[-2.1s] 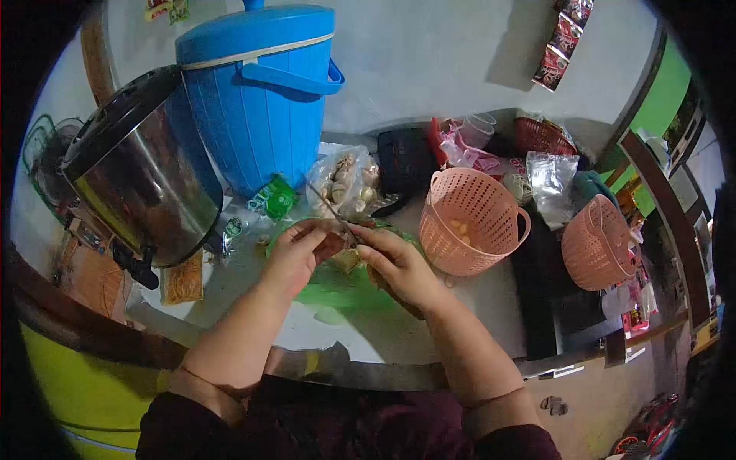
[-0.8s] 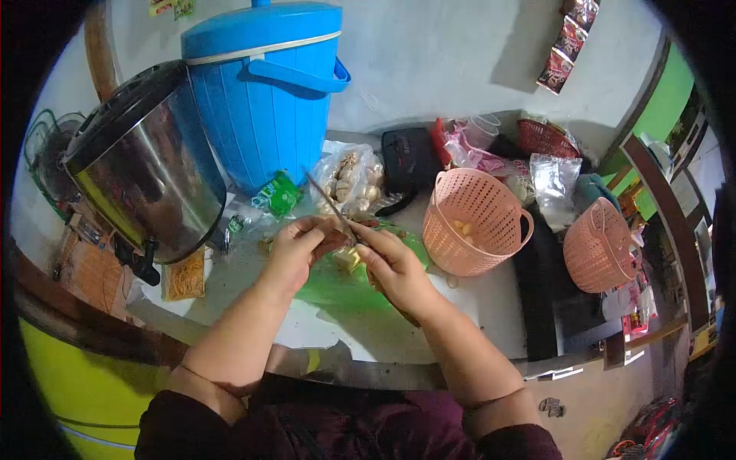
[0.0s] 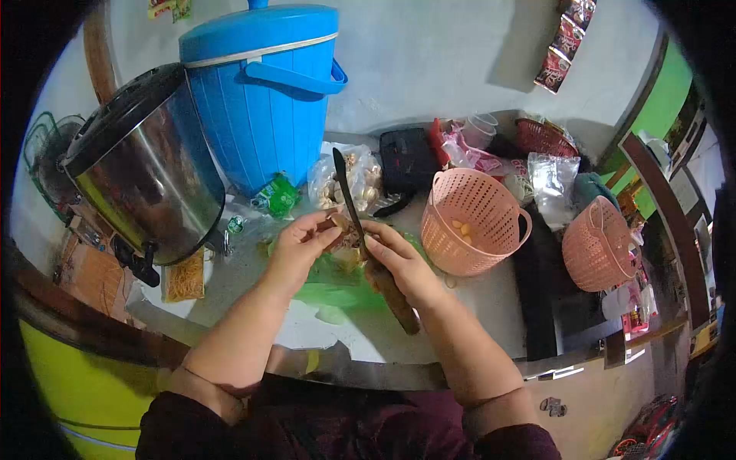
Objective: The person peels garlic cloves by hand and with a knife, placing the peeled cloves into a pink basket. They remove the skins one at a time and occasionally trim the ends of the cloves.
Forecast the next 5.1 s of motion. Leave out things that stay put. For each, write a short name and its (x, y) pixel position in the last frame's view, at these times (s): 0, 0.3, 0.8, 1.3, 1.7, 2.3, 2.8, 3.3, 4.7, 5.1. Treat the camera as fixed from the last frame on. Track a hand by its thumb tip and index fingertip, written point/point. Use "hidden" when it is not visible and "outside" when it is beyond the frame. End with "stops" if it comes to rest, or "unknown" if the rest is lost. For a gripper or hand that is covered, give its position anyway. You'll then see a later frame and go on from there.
large knife with wooden handle: (360, 233) (353, 237) (338, 236) (364, 222) (368, 228) (338, 237) (345, 236) (360, 225) (342, 235) (341, 243)
garlic clove: (339, 221) (335, 224) (337, 221) (338, 238) (338, 229) (334, 222) (334, 227) (338, 236) (333, 221) (337, 226)
left hand: (332, 228)/(338, 214) (323, 225)/(332, 216) (325, 226)/(334, 220) (329, 233)/(339, 233) (328, 229)/(338, 221) (321, 228)/(329, 216) (317, 228)/(328, 218) (328, 232)/(336, 230) (322, 229)/(331, 218) (324, 231)/(335, 221)
right hand: (370, 241)/(357, 229) (363, 248)/(351, 233) (357, 258)/(355, 224) (371, 243)/(365, 220) (376, 239)/(367, 225) (352, 264)/(350, 224) (356, 255)/(349, 226) (369, 241)/(360, 220) (357, 261)/(355, 221) (353, 265)/(349, 224)

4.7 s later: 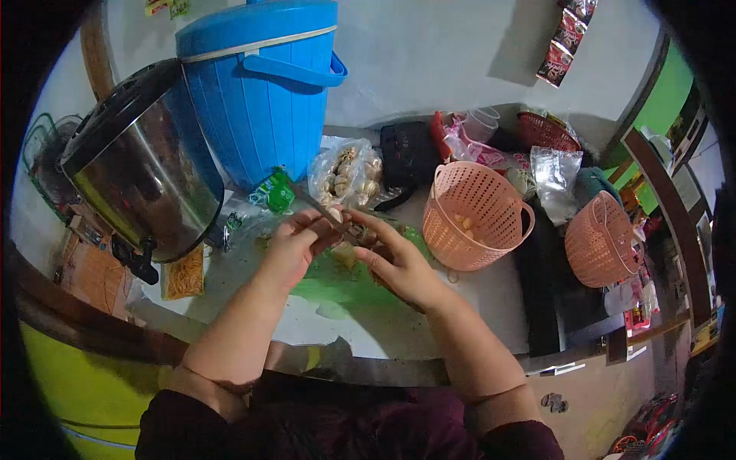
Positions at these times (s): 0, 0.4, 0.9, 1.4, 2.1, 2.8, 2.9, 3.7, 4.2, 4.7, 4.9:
large knife with wooden handle: (343, 229) (342, 237) (347, 232) (333, 235) (334, 230) (364, 220) (362, 225) (339, 229) (339, 233) (339, 230) (352, 225)
right hand: (358, 256)/(355, 215) (354, 260)/(349, 218) (360, 256)/(352, 219) (353, 261)/(348, 217) (354, 258)/(349, 220) (374, 238)/(366, 218) (368, 241)/(363, 217) (358, 255)/(353, 217) (356, 258)/(351, 220) (359, 255)/(353, 219) (368, 245)/(356, 223)

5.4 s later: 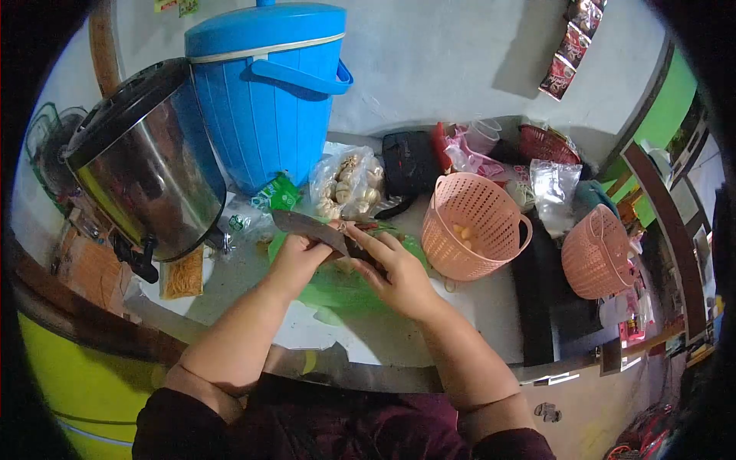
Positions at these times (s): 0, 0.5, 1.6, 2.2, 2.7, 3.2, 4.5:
large knife with wooden handle: (338, 242) (353, 237) (350, 235) (355, 238) (345, 237) (356, 239) (359, 239)
left hand: (335, 236)/(343, 227) (335, 241)/(345, 232) (333, 243)/(342, 239) (339, 243)/(346, 238) (331, 242)/(340, 231) (337, 240)/(344, 237) (325, 223)/(332, 217)
right hand: (356, 267)/(354, 226) (366, 251)/(357, 226) (362, 259)/(356, 230) (365, 253)/(356, 234) (358, 260)/(355, 227) (366, 253)/(355, 235) (371, 244)/(364, 249)

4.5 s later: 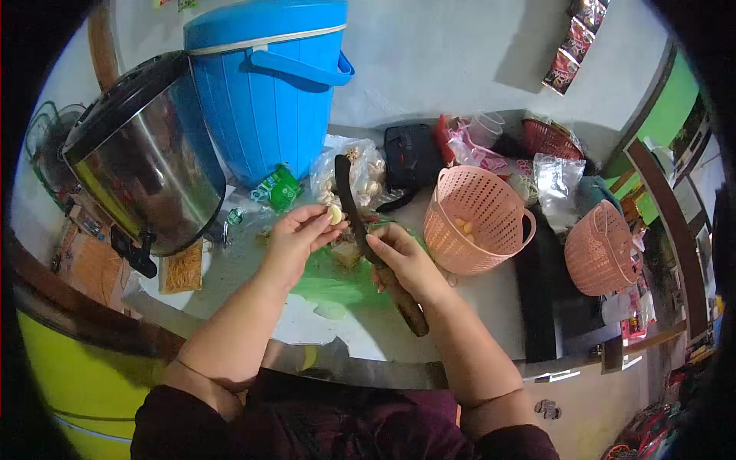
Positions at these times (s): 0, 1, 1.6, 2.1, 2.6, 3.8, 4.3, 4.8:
large knife with wooden handle: (360, 232) (360, 228) (335, 229) (334, 230) (334, 232) (351, 225) (365, 221) (364, 217)
garlic clove: (335, 214) (328, 206) (336, 213) (335, 215) (337, 218) (337, 221) (346, 234) (343, 240)
left hand: (326, 216)/(332, 210) (319, 215)/(328, 201) (320, 224)/(327, 209) (320, 228)/(329, 213) (319, 223)/(331, 215) (320, 226)/(328, 219) (339, 239)/(342, 233) (338, 245)/(341, 232)
right hand: (372, 237)/(366, 242) (376, 241)/(360, 227) (356, 261)/(354, 213) (352, 263)/(350, 219) (354, 264)/(348, 218) (363, 249)/(352, 221) (374, 241)/(365, 215) (374, 244)/(364, 216)

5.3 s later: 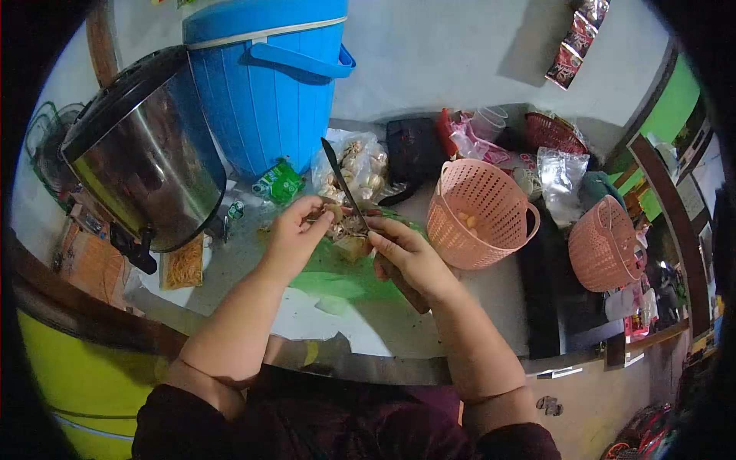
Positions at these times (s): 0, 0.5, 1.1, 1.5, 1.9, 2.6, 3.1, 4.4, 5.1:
large knife with wooden handle: (361, 219) (365, 219) (337, 229) (339, 228) (338, 228) (342, 223) (354, 220) (344, 227) (354, 219)
left hand: (330, 217)/(330, 207) (329, 213)/(330, 202) (333, 224)/(343, 204) (326, 216)/(341, 205) (318, 206)/(336, 198) (326, 217)/(347, 205) (336, 223)/(343, 206) (332, 225)/(337, 206) (339, 229)/(343, 210)
right hand: (373, 237)/(363, 222) (374, 235)/(366, 222) (354, 260)/(352, 214) (355, 258)/(350, 216) (355, 257)/(350, 214) (357, 253)/(354, 212) (364, 250)/(361, 207) (358, 256)/(354, 213) (364, 245)/(355, 213)

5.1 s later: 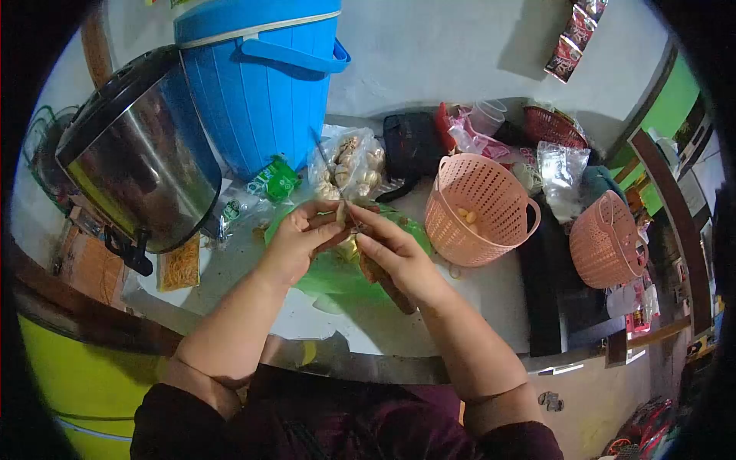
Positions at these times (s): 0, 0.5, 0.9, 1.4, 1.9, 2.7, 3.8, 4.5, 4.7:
left hand: (335, 227)/(339, 207) (332, 230)/(337, 205) (329, 233)/(334, 206) (331, 227)/(335, 208) (329, 231)/(334, 206) (330, 229)/(330, 210) (335, 222)/(346, 205) (323, 212)/(339, 201) (328, 217)/(340, 201)

